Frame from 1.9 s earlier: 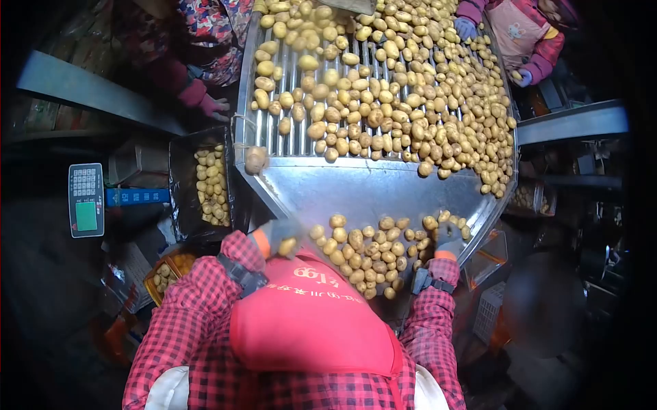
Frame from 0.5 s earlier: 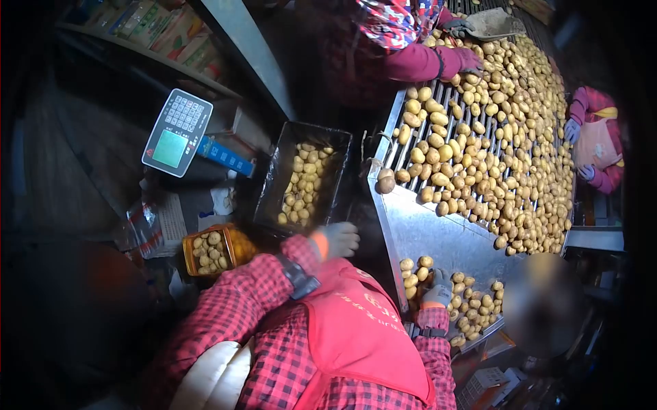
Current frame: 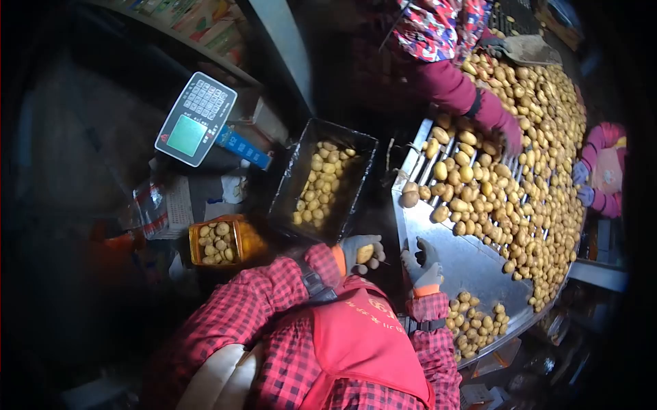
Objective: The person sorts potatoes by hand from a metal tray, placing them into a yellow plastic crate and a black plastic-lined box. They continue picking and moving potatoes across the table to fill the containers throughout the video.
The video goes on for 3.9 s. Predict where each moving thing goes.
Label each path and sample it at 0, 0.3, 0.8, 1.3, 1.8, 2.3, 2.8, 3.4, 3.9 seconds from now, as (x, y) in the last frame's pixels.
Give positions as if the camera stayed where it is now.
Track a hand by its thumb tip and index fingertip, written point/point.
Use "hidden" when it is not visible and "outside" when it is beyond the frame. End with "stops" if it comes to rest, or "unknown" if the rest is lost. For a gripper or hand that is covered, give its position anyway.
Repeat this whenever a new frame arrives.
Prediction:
bunch of small potatoes: (474, 324) (474, 324) (474, 324) (474, 324) (474, 324) (474, 324) (462, 325) (448, 322) (455, 314)
left hand: (377, 234)/(381, 252) (317, 204)/(317, 210) (322, 207)/(319, 202) (316, 214)/(316, 213) (301, 191)/(301, 181) (253, 181)/(253, 175) (360, 194)/(359, 184) (397, 234)/(398, 230) (403, 261)/(403, 256)
right hand: (403, 256)/(416, 241) (392, 248)/(410, 224) (392, 246)/(413, 229) (394, 243)/(413, 228) (391, 248)/(412, 229) (393, 243)/(412, 228) (441, 310)/(457, 299) (445, 328)/(448, 326) (481, 312)/(494, 314)

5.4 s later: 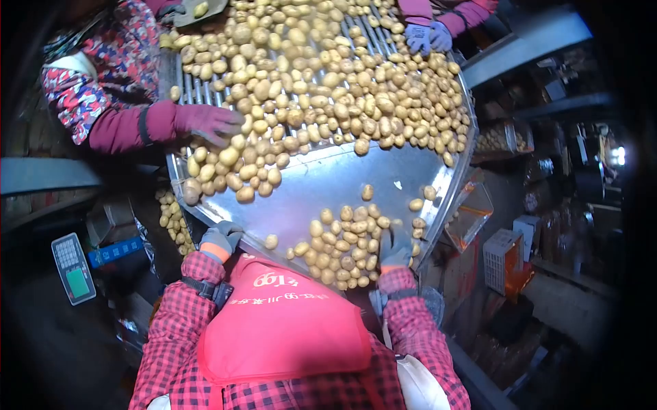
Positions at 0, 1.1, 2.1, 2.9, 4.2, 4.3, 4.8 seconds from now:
oval tan potato: hidden (258, 204) (258, 204) (231, 210) hidden hidden hidden
oval brown potato: hidden (244, 192) (244, 192) (244, 192) (244, 192) (244, 192) (261, 207)
bunch of small potatoes: (347, 246) (328, 242) (345, 232) (360, 234) stops
left hand: (239, 234)/(240, 231) (235, 228)/(238, 229) (237, 230)/(242, 228) (237, 226)/(239, 229) (204, 237)/(227, 234) (194, 250)/(215, 239) (164, 256)/(171, 251)
right hand: (385, 235)/(395, 223) (357, 220)/(373, 208) (327, 239)/(332, 220) (250, 211)/(247, 196) (198, 285)/(189, 265) (184, 294)/(173, 268) (264, 217)/(258, 207)

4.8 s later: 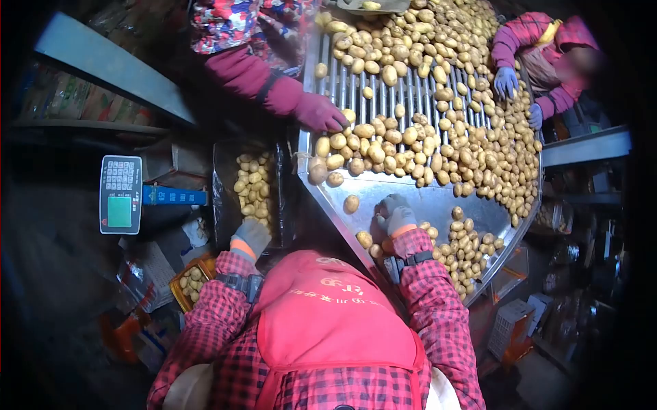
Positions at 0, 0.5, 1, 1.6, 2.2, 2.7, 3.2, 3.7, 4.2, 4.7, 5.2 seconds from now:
oval brown potato: (381, 209) (375, 229) (313, 231) hidden hidden hidden hidden hidden hidden hidden hidden
oval brown potato: (351, 204) (351, 204) (351, 204) (359, 200) (358, 222) hidden hidden hidden hidden hidden hidden
oblong yellow potato: hidden hidden hidden hidden hidden hidden hidden hidden hidden (382, 252) (360, 229)
bunch of small potatoes: (460, 256) (460, 256) (442, 261) (452, 255) (442, 260) (427, 264) (428, 262) (438, 263) (431, 265) (446, 274) (452, 275)
left hand: (247, 222)/(256, 219) (339, 211)/(346, 216) (296, 208)/(311, 214) (379, 213)/(380, 217) (382, 202)/(379, 215) (368, 204)/(354, 212) (365, 204)/(353, 210) (371, 205)/(357, 211) (373, 210)/(360, 213) (365, 208)/(354, 208) (382, 215)/(380, 218)
right hand: (383, 219)/(378, 209) (370, 233)/(376, 214) (441, 249)/(456, 241) (433, 238)/(440, 223) (455, 246)/(463, 238) (492, 256)/(497, 255) (490, 241)/(497, 238) (445, 215)/(454, 207) (434, 257)/(436, 254) (390, 252)/(392, 241) (377, 260)/(389, 237)

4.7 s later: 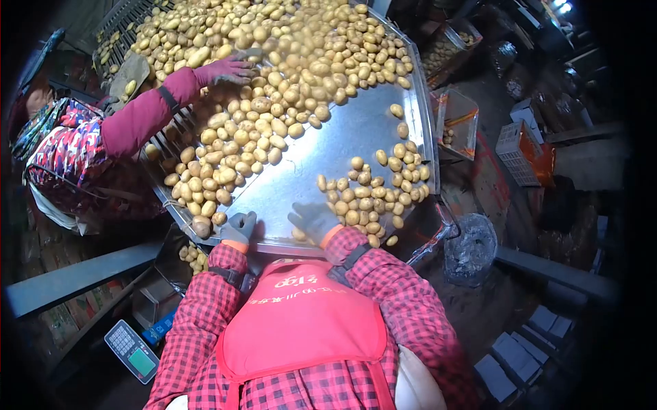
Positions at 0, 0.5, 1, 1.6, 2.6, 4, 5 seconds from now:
oblong yellow potato: (300, 234) (255, 239) (256, 218) (262, 218) (261, 215) (261, 224) (260, 222)
bunch of small potatoes: (372, 195) (375, 192) (366, 193) (365, 187) (366, 189) (363, 195) (342, 209)
left hand: (253, 217)/(249, 224) (257, 214)/(265, 214) (268, 220)/(257, 212) (270, 222)/(263, 214) (271, 218)/(261, 211) (269, 230)/(263, 222) (268, 227)/(261, 219)
right hand: (306, 226)/(299, 218) (294, 245)/(286, 221) (349, 211)/(351, 195) (386, 157)/(387, 146) (410, 142)/(402, 137) (396, 150)/(407, 133) (338, 174)/(344, 152)

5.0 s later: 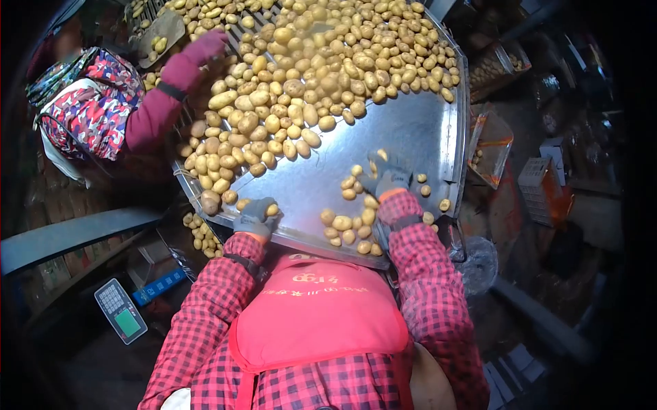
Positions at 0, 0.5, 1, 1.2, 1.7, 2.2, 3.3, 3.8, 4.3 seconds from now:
oblong yellow potato: (272, 210) (272, 210) (272, 210) (272, 209) (271, 209) (270, 207) (278, 246) (274, 231) (279, 233)
bunch of small potatoes: (357, 213) (342, 229) (352, 229) (341, 238) (386, 228) (386, 234) hidden hidden hidden
left hand: (279, 217)/(273, 207) (279, 216)/(273, 209) (278, 214)/(272, 209) (280, 215)/(273, 205) (279, 215)/(272, 209) (283, 210)/(276, 205) (248, 217)/(275, 232) (254, 211)/(272, 222) (263, 215)/(279, 230)
right hand: (361, 177)/(373, 156) (342, 197)/(357, 178) (340, 235)/(336, 224) (342, 190)/(339, 182) (349, 230)/(349, 220) (391, 216)/(387, 207) (431, 194)/(438, 185) (406, 198)/(412, 196) (434, 150)/(449, 150)

